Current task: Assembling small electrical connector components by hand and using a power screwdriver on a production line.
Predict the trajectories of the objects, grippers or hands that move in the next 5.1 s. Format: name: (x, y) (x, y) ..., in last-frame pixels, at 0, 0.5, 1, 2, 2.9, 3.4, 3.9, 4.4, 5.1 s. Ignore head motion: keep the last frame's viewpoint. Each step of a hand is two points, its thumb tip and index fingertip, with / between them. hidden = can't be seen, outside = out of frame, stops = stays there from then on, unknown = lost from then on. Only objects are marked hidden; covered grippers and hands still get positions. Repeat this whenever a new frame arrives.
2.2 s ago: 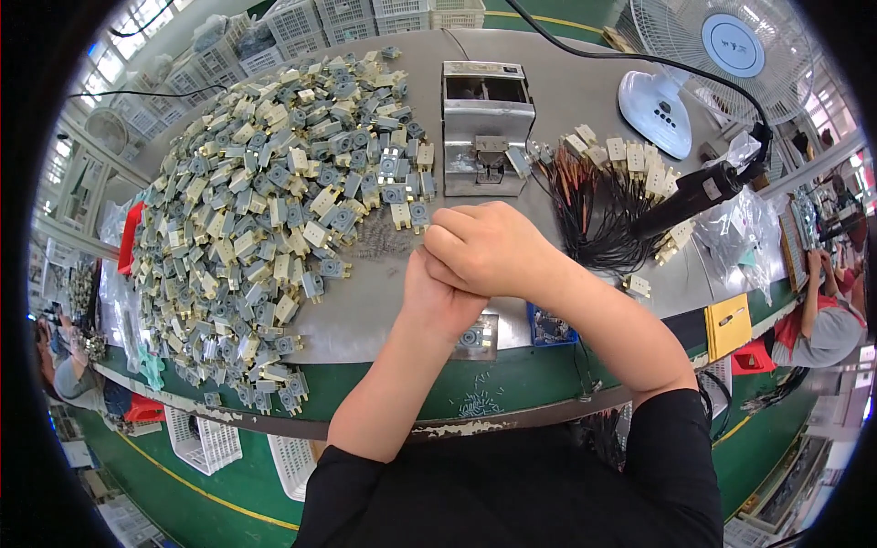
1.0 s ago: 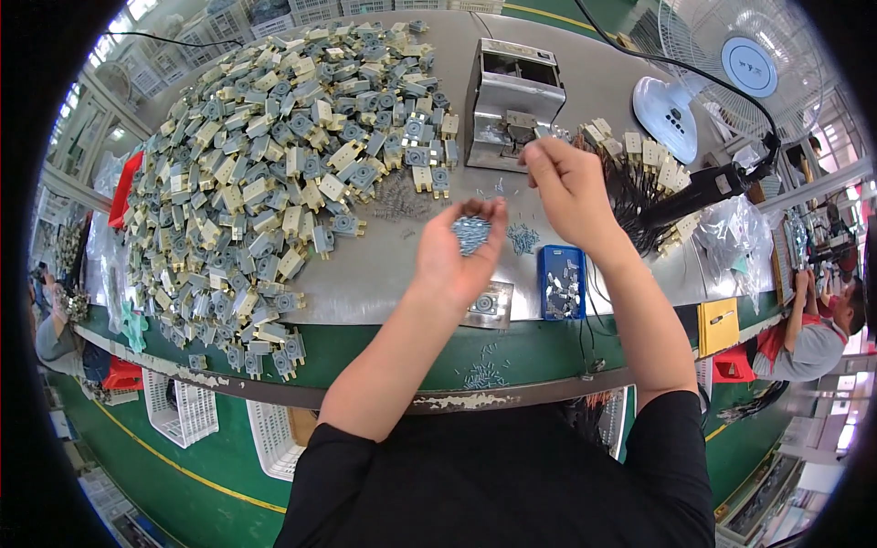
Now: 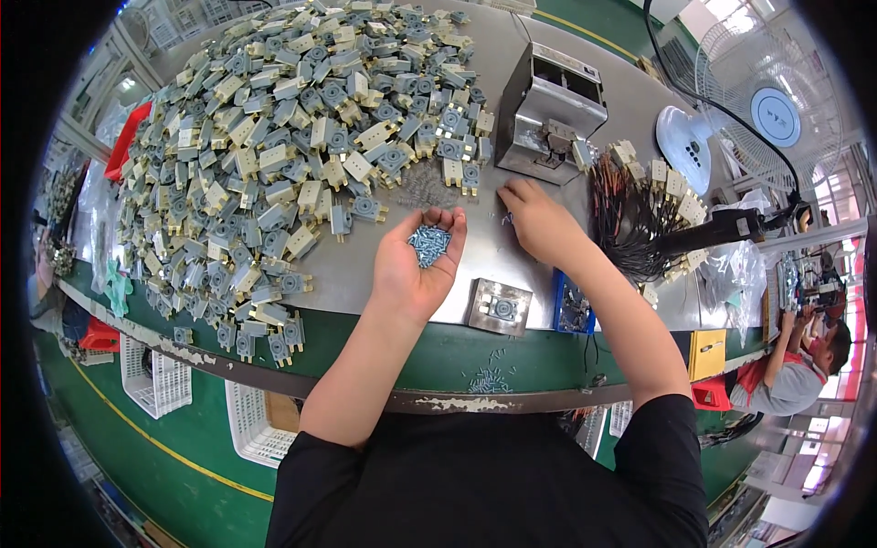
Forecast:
handful of small blue screws: (429, 244) (425, 248) (426, 250) (427, 253) (423, 256) (425, 257) (428, 260) (436, 260) (448, 236)
small pile of blue screws: (528, 242) (528, 242) (528, 242) (528, 242) (528, 242) (528, 242) (528, 242) (506, 237) hidden
blue plastic parts tray: (574, 301) (574, 301) (574, 301) (574, 301) (572, 298) (551, 273) (573, 288) (573, 296) (573, 296)
left hand: (419, 211)/(427, 217) (414, 215)/(425, 220) (416, 219)/(427, 221) (418, 221)/(430, 222) (413, 223)/(426, 227) (415, 226)/(428, 229) (418, 228)/(431, 231) (427, 229)/(440, 232) (437, 206)/(451, 207)
right hand: (522, 216)/(506, 192) (492, 226)/(493, 216) (532, 204)/(527, 194) (550, 217)/(551, 221) (575, 337)/(573, 244) (547, 309)/(565, 224) (564, 319)/(579, 240) (497, 250)/(507, 223) (497, 234)/(508, 229)

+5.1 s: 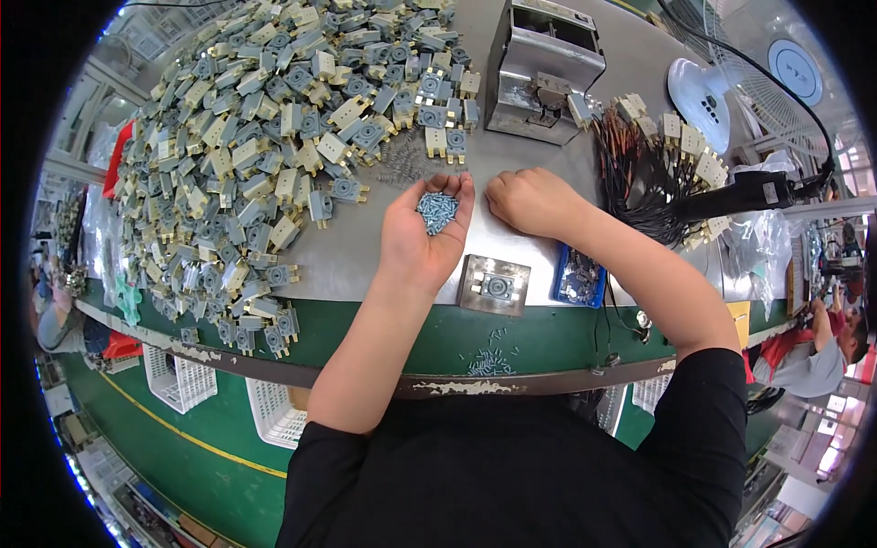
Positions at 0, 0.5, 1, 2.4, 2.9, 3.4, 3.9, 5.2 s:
handful of small blue screws: (436, 211) (475, 202) hidden (434, 226) (447, 217) (446, 205) (482, 205) (449, 210)
left hand: (422, 180)/(435, 180) (465, 172)/(483, 163) (495, 167)/(507, 162) (422, 191)/(434, 197) (437, 181)/(450, 187) (432, 171)/(446, 174) (480, 162)/(495, 150) (439, 176)/(453, 180)
right hand: (494, 203)/(506, 198) (486, 180)/(500, 170) (490, 205)/(514, 192) (500, 222)/(501, 202) (506, 219)/(511, 206) (505, 214)/(514, 202) (464, 181)/(486, 170) (508, 186)/(529, 185)

